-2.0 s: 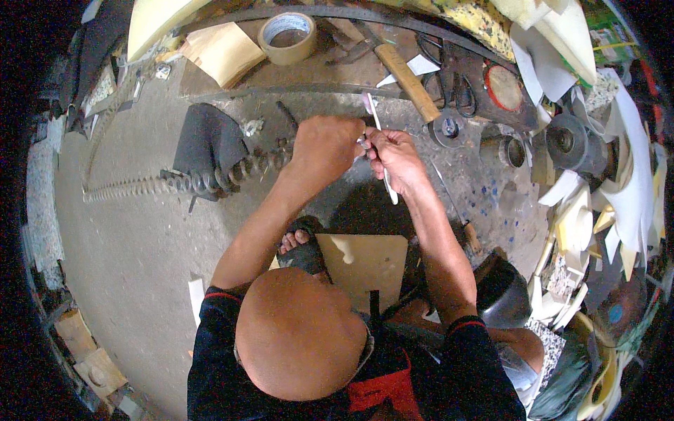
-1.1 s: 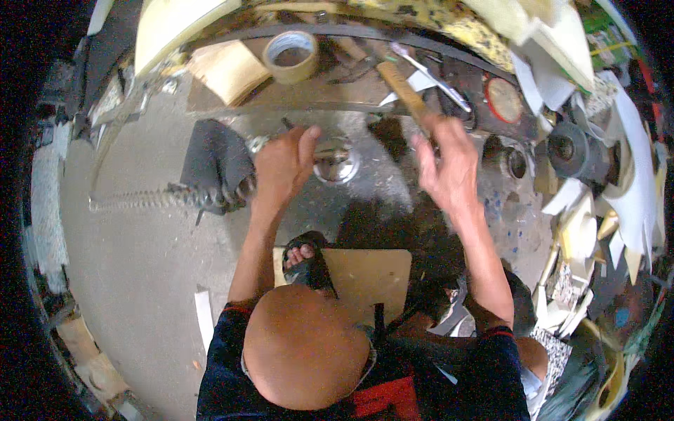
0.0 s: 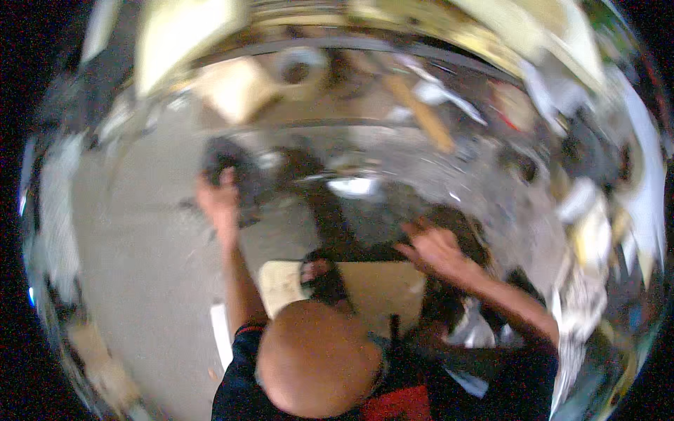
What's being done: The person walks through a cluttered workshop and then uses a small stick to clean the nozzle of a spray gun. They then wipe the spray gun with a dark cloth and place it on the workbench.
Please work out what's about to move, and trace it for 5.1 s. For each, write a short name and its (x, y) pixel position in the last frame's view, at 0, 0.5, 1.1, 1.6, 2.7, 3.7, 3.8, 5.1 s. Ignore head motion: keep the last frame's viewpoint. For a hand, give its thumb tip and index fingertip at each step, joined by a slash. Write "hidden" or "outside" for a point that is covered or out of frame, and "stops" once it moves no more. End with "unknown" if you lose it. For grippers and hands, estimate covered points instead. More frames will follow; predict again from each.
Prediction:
large dark grey cloth: (230, 177) (199, 165) (293, 217) (407, 237) (402, 216) (410, 234) (416, 235) (419, 229)
left hand: (230, 169)/(209, 169) (166, 189)/(168, 193) (304, 264)/(296, 245) (416, 309)/(427, 301) (411, 243)/(396, 243) (376, 267)/(372, 263) (376, 266)/(372, 262) (434, 237)/(434, 225)
right hand: (400, 251)/(406, 229) (369, 247)/(366, 230) (331, 239)/(321, 237) (433, 237)/(423, 225) (442, 218)/(443, 212) (426, 214)/(420, 211) (431, 211)/(425, 207) (445, 222)/(438, 208)

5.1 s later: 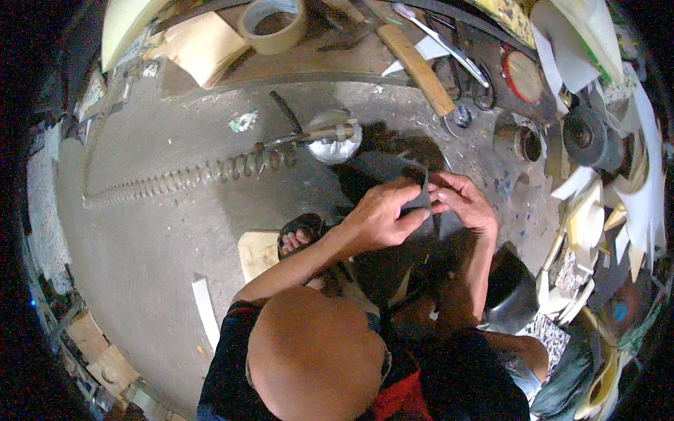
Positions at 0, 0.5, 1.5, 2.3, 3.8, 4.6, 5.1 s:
metal spray gun with coiled hose: (331, 136) (331, 136) (312, 145) (310, 140) (321, 140) (324, 136) (336, 139)
large dark grey cloth: (405, 200) (377, 182) (342, 154) (337, 128) (338, 134) (337, 144) (411, 225)
left hand: (422, 213)/(423, 199) (302, 149)/(294, 136) (295, 129)/(301, 129) (296, 127)/(303, 131) (307, 129)/(308, 136) (310, 132)/(307, 139) (302, 126)/(303, 118)
right hand: (435, 195)/(428, 178) (433, 158)/(429, 158) (355, 145)/(358, 133) (346, 141)/(351, 133) (362, 137)/(368, 134) (353, 166)/(368, 155) (427, 258)/(436, 217)

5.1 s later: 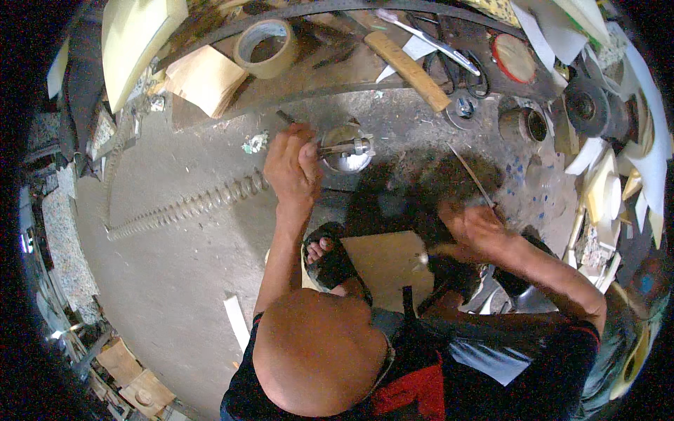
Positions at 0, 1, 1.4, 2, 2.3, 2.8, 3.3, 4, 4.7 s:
white and blue toothbrush: (432, 40) (432, 40) (432, 40) (432, 40) (432, 40) (432, 40) (432, 40) (504, 94) hidden
metal spray gun with coiled hose: (343, 148) (264, 146) (260, 147) (260, 148) (260, 148) (260, 148) (260, 148) (248, 154) (246, 176)
large dark grey cloth: (427, 221) (427, 243) (450, 259) (420, 244) (356, 213) (328, 120) (322, 123) stops
left hand: (309, 141)/(310, 133) (242, 162)/(223, 148) (243, 168)/(207, 147) (328, 220)/(321, 204) (349, 203)/(335, 192) (295, 191)/(300, 183) (352, 198)/(343, 184) (222, 160)/(208, 151) (210, 193)/(200, 179)
right hand: (447, 252)/(451, 210) (393, 220)/(396, 200) (464, 270)/(458, 248) (420, 252)/(423, 240) (363, 235)/(369, 200) (351, 113)/(359, 93) (454, 128)/(457, 118) (519, 123)/(519, 111) (545, 132)/(545, 129)

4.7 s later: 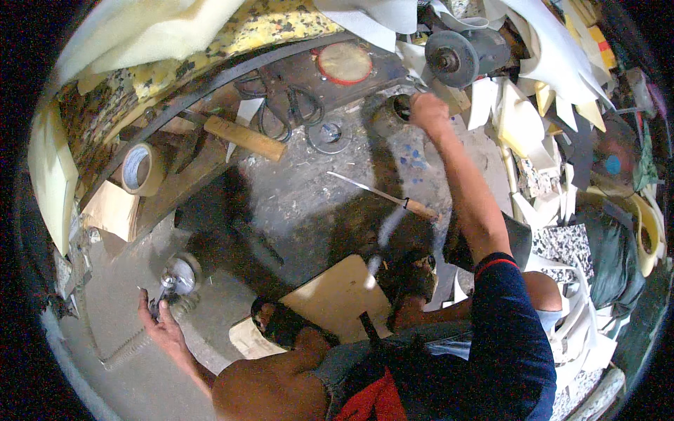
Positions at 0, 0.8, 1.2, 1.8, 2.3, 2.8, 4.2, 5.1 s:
clear plastic cup: (434, 147) (434, 147) (434, 147) (434, 147) (434, 147) (434, 147) (407, 105) (407, 109)
left hand: (157, 302)/(146, 293) (143, 296)/(140, 282) (151, 297)/(143, 285) (146, 298)/(140, 286) (143, 295)/(137, 283) (143, 294)/(138, 283) (146, 298)/(137, 284) (138, 298)/(126, 286)
right hand: (419, 108)/(419, 105) (444, 125)/(443, 121) (434, 131)/(435, 123) (429, 128)/(427, 122) (453, 130)/(468, 124) (452, 126)/(466, 123) (402, 105)/(440, 79) (382, 204)/(366, 188)

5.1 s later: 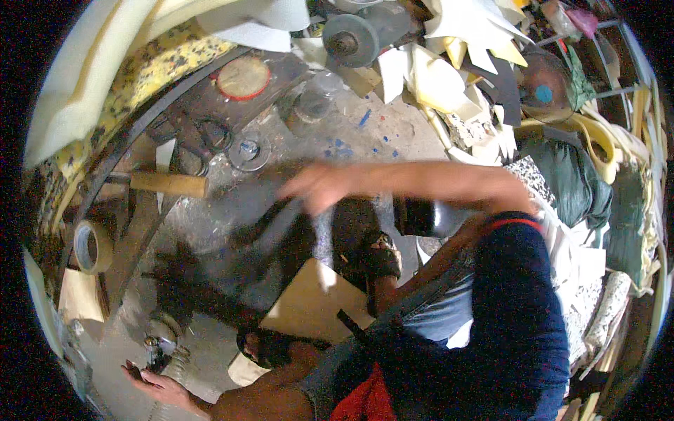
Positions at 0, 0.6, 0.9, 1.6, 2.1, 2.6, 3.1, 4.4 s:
metal spray gun with coiled hose: (161, 337) (161, 337) (161, 337) (161, 337) (161, 337) (161, 337) (156, 314) (154, 311)
left hand: (136, 373)/(121, 366) (143, 371)/(125, 369) (176, 382)/(171, 388) outside (350, 390)/(354, 390) (172, 386)/(155, 385) (148, 359)/(140, 348) (146, 351)/(133, 336)
right hand: (320, 202)/(299, 192) (386, 184)/(377, 170) (344, 199)/(330, 182) (311, 185)/(297, 176) (291, 220)/(281, 216) (333, 172)/(335, 167) (350, 157)/(344, 151) (345, 204)/(326, 183)

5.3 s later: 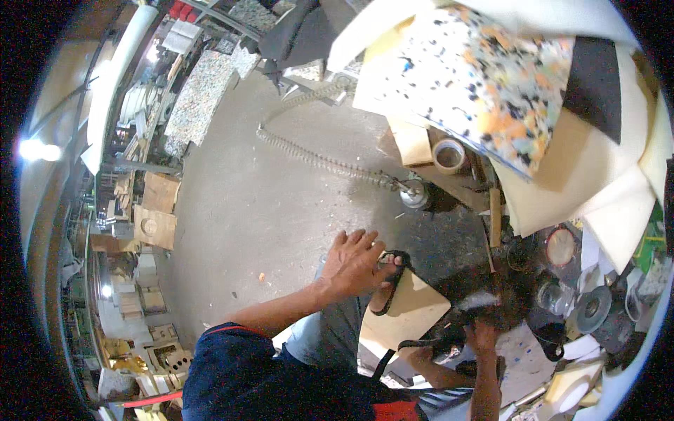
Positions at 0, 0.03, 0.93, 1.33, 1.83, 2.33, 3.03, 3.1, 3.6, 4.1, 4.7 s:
small black fabric scrap: hidden hidden hidden (277, 70) (277, 70) (277, 70) (277, 70) (277, 69) (247, 92) hidden hidden
left hand: (392, 267)/(383, 244) (386, 270)/(377, 249) (237, 289)/(245, 289) (212, 291)/(220, 298) (196, 225)/(204, 233) (170, 181)/(173, 186) (199, 119)/(198, 121) (202, 120)/(201, 123) (204, 124)/(203, 130) stops
right hand: (466, 329)/(477, 319) (463, 328)/(474, 320) (453, 247)/(457, 261) (297, 162)/(311, 167) (251, 70)/(256, 72) (233, 117)/(237, 121) (266, 76)/(273, 74) (270, 74)/(278, 72) (246, 92)/(250, 89) (290, 16)/(295, 12) (285, 95)/(291, 89)

